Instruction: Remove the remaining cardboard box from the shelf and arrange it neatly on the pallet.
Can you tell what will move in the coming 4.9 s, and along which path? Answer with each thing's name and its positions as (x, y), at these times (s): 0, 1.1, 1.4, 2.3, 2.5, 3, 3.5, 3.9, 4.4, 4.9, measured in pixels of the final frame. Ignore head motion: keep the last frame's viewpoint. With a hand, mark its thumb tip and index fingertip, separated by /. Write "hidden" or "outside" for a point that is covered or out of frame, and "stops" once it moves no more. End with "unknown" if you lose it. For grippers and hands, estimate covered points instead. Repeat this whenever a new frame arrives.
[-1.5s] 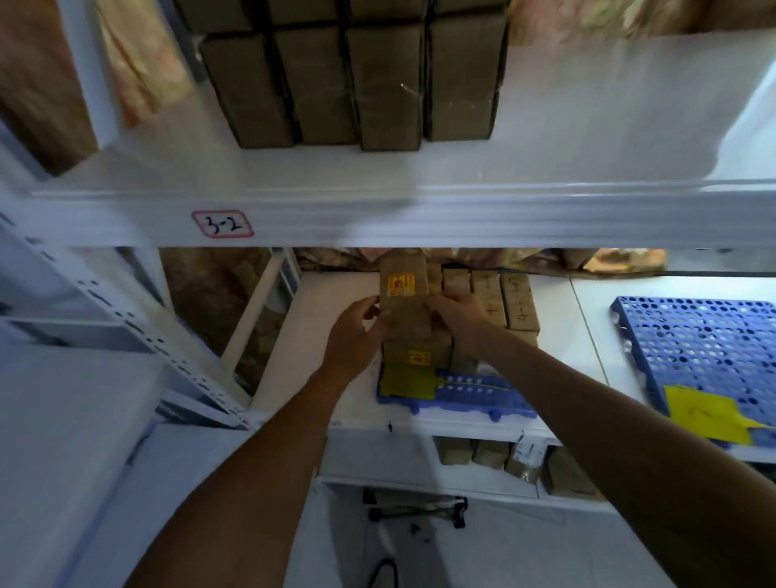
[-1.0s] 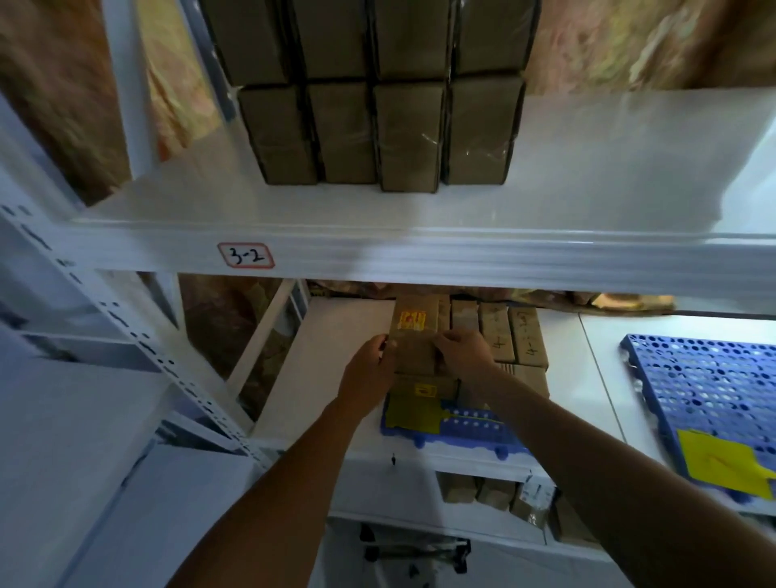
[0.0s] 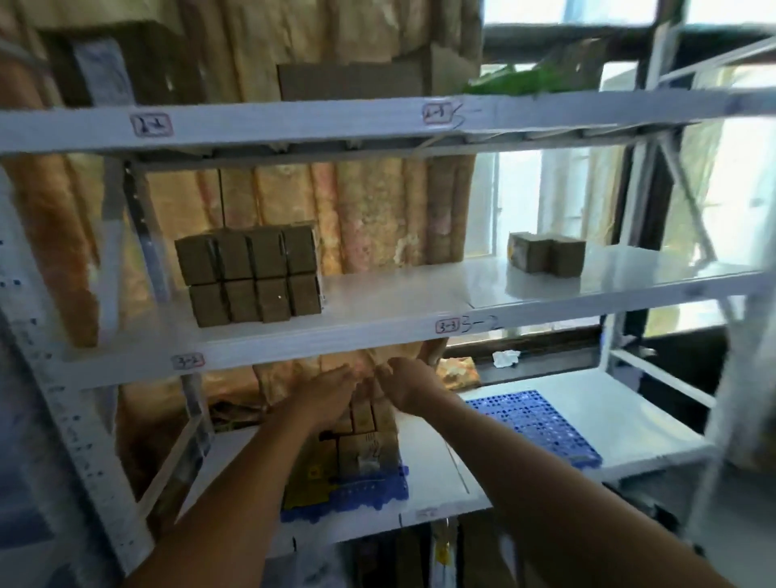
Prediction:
cardboard box with white label: (529, 252) (529, 252) (530, 250) (550, 248) (546, 269) (426, 454) (337, 442) (337, 409) stops
plain cardboard box: (565, 256) (565, 256) (560, 246) (587, 240) (581, 260) (458, 434) (371, 433) (375, 400) (392, 400) (383, 418)
left hand: (357, 369)/(356, 366) (534, 238)/(518, 245) (540, 237)/(528, 239) (572, 263)/(558, 251) (577, 295)/(554, 277) (456, 490)/(427, 469) (359, 454)/(334, 441) (354, 420)/(336, 413) (354, 422)/(327, 411) (295, 414)/(281, 412)
right hand: (381, 373)/(387, 380) (592, 235)/(584, 253) (574, 233)/(563, 253) (594, 259)/(599, 245) (593, 288)/(594, 267) (470, 483)/(480, 454) (370, 441)/(376, 433) (380, 391)/(380, 400) (398, 386)/(402, 393) (391, 405)/(394, 413)

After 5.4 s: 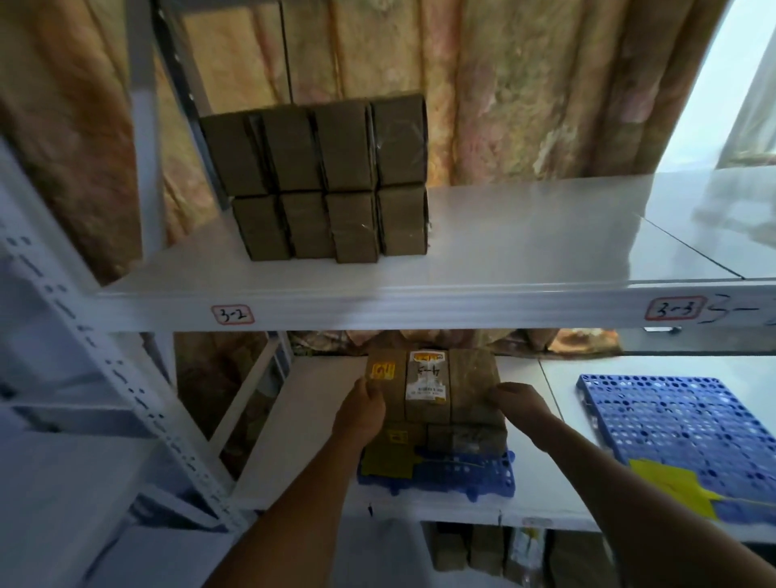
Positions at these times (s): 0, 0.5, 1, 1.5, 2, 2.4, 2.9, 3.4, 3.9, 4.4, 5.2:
pair of narrow cardboard boxes: (372, 143) (372, 143) (372, 143) (372, 143) (383, 141) (404, 138) (593, 166) outside outside (668, 431) (626, 410)
left hand: (374, 380)/(362, 373) (379, 377)/(381, 364) (201, 276)/(241, 270) (183, 71)/(187, 62) (357, 132)/(342, 92) (402, 127)/(372, 84) (625, 204)/(579, 123) outside outside (690, 461)/(659, 434) (642, 421)/(619, 405)
right hand: (489, 393)/(488, 404) (493, 392)/(487, 416) (386, 287)/(378, 309) (445, 66)/(461, 86) (441, 79)/(424, 100) (471, 85)/(438, 107) outside/(731, 113) outside outside (752, 462)/(738, 443) (677, 420)/(678, 412)

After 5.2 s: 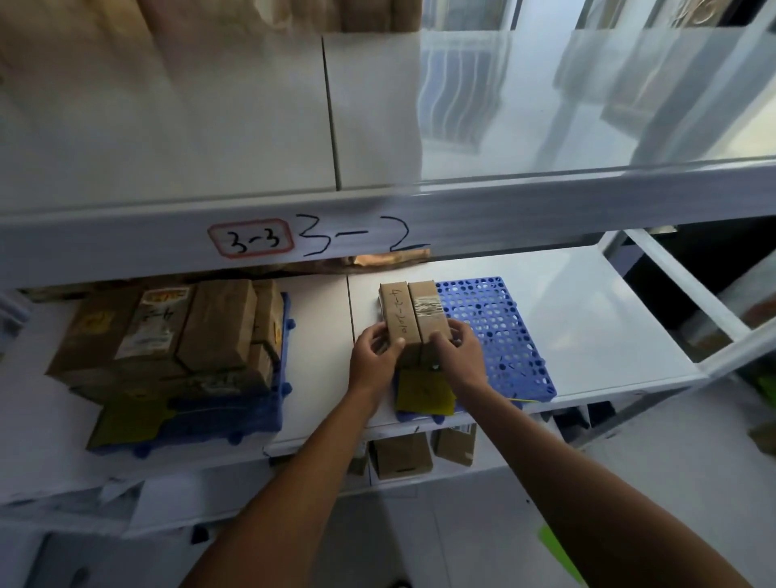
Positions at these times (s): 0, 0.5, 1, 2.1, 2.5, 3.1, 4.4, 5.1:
pair of narrow cardboard boxes: outside outside outside outside outside outside outside (574, 413)
left hand: (400, 338)/(387, 322) (415, 426)/(421, 405) (411, 426)/(421, 404) outside/(50, 401) unknown
right hand: (433, 331)/(442, 321) (484, 403)/(486, 395) (480, 385)/(480, 381) outside/(289, 436) outside outside outside/(13, 219) (614, 446)/(601, 416)

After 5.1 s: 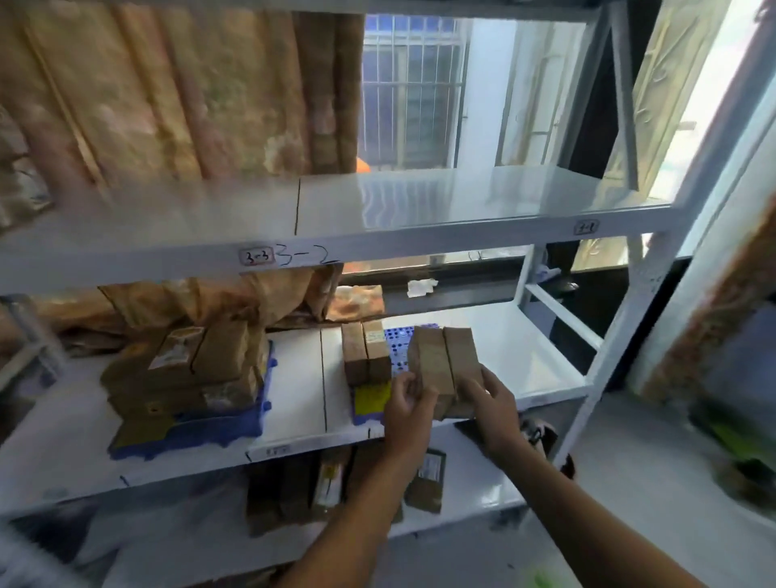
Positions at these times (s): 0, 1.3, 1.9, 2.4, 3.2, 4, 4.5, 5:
pair of narrow cardboard boxes: (365, 350) (369, 335) (367, 333) (363, 352) stops
pair of narrow cardboard boxes: (445, 367) (412, 336) stops
pair of narrow cardboard boxes: outside outside outside outside outside outside (43, 124) (407, 400)
left hand: (435, 384)/(427, 374) (376, 363)/(373, 334) (376, 345)/(365, 328) (326, 311)/(322, 285) outside outside outside (354, 461)/(362, 445)
right hand: (464, 379)/(459, 366) (427, 338)/(429, 333) (427, 330)/(431, 331) (385, 304)/(392, 292) outside/(18, 165) outside (62, 118)/(92, 127) (459, 411)/(457, 389)

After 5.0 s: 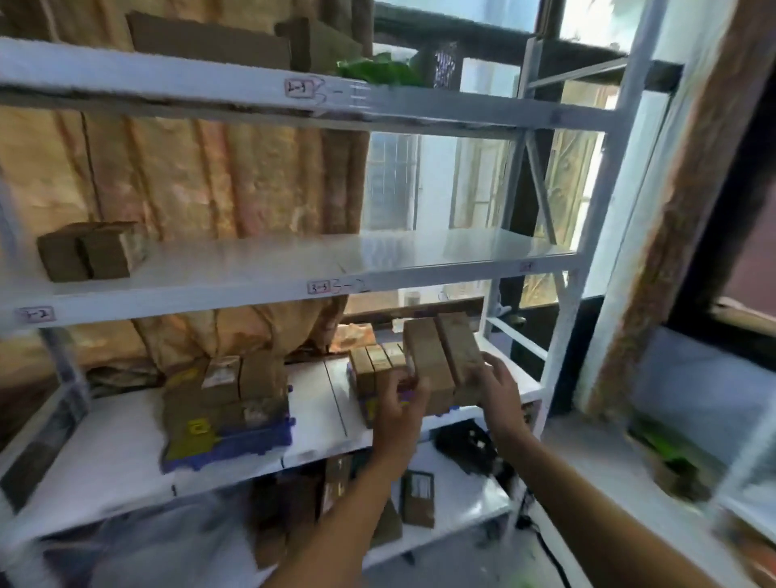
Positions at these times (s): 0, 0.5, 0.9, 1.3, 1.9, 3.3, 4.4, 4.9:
pair of narrow cardboard boxes: (441, 360) (443, 368) (373, 335) (374, 345) stops
pair of narrow cardboard boxes: (92, 251) (92, 251) (92, 251) (92, 251) (92, 251) (92, 251) (199, 253) (459, 340)
left hand: (427, 380)/(424, 380) (437, 374)/(429, 376) (364, 343)/(358, 345) (363, 346)/(358, 349) (346, 334)/(340, 333) outside/(16, 245) (164, 253)/(165, 250) (443, 344)/(440, 341)
right hand: (473, 360)/(469, 353) (458, 365)/(462, 366) (388, 334)/(387, 335) (384, 338)/(387, 340) (389, 324)/(390, 329) (105, 233)/(142, 224) (214, 256)/(239, 234) (480, 350)/(481, 338)

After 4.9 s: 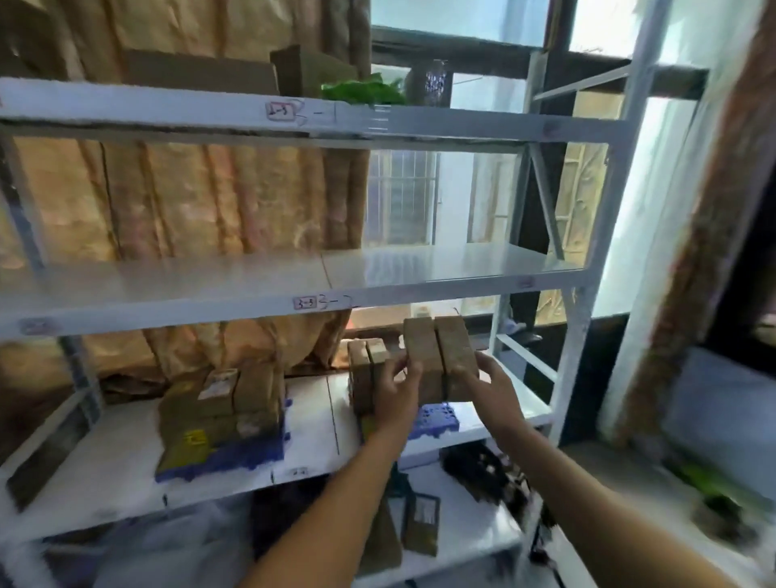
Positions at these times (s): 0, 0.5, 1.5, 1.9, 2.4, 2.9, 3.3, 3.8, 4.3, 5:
pair of narrow cardboard boxes: (367, 365) (367, 365) (367, 365) (371, 365) (369, 360) (373, 361) (383, 361) stops
pair of narrow cardboard boxes: (439, 359) (460, 362) (404, 365) (411, 361) (410, 356) (414, 357) (423, 358) stops
left hand: (418, 363)/(417, 360) (449, 360)/(447, 361) (353, 359)/(338, 361) (361, 359)/(357, 362) (340, 368)/(347, 368) (355, 370)/(368, 363) (365, 363)/(377, 365) (354, 383)/(356, 384) (367, 417)/(374, 407) (382, 412)/(381, 411)
right hand: (457, 371)/(461, 358) (474, 358)/(478, 355) (424, 357)/(424, 355) (431, 358)/(428, 358) (435, 352)/(431, 354) (434, 353)/(421, 361) (440, 350)/(427, 360) (459, 361)/(452, 369) (457, 406)/(455, 406) (473, 405)/(470, 408)

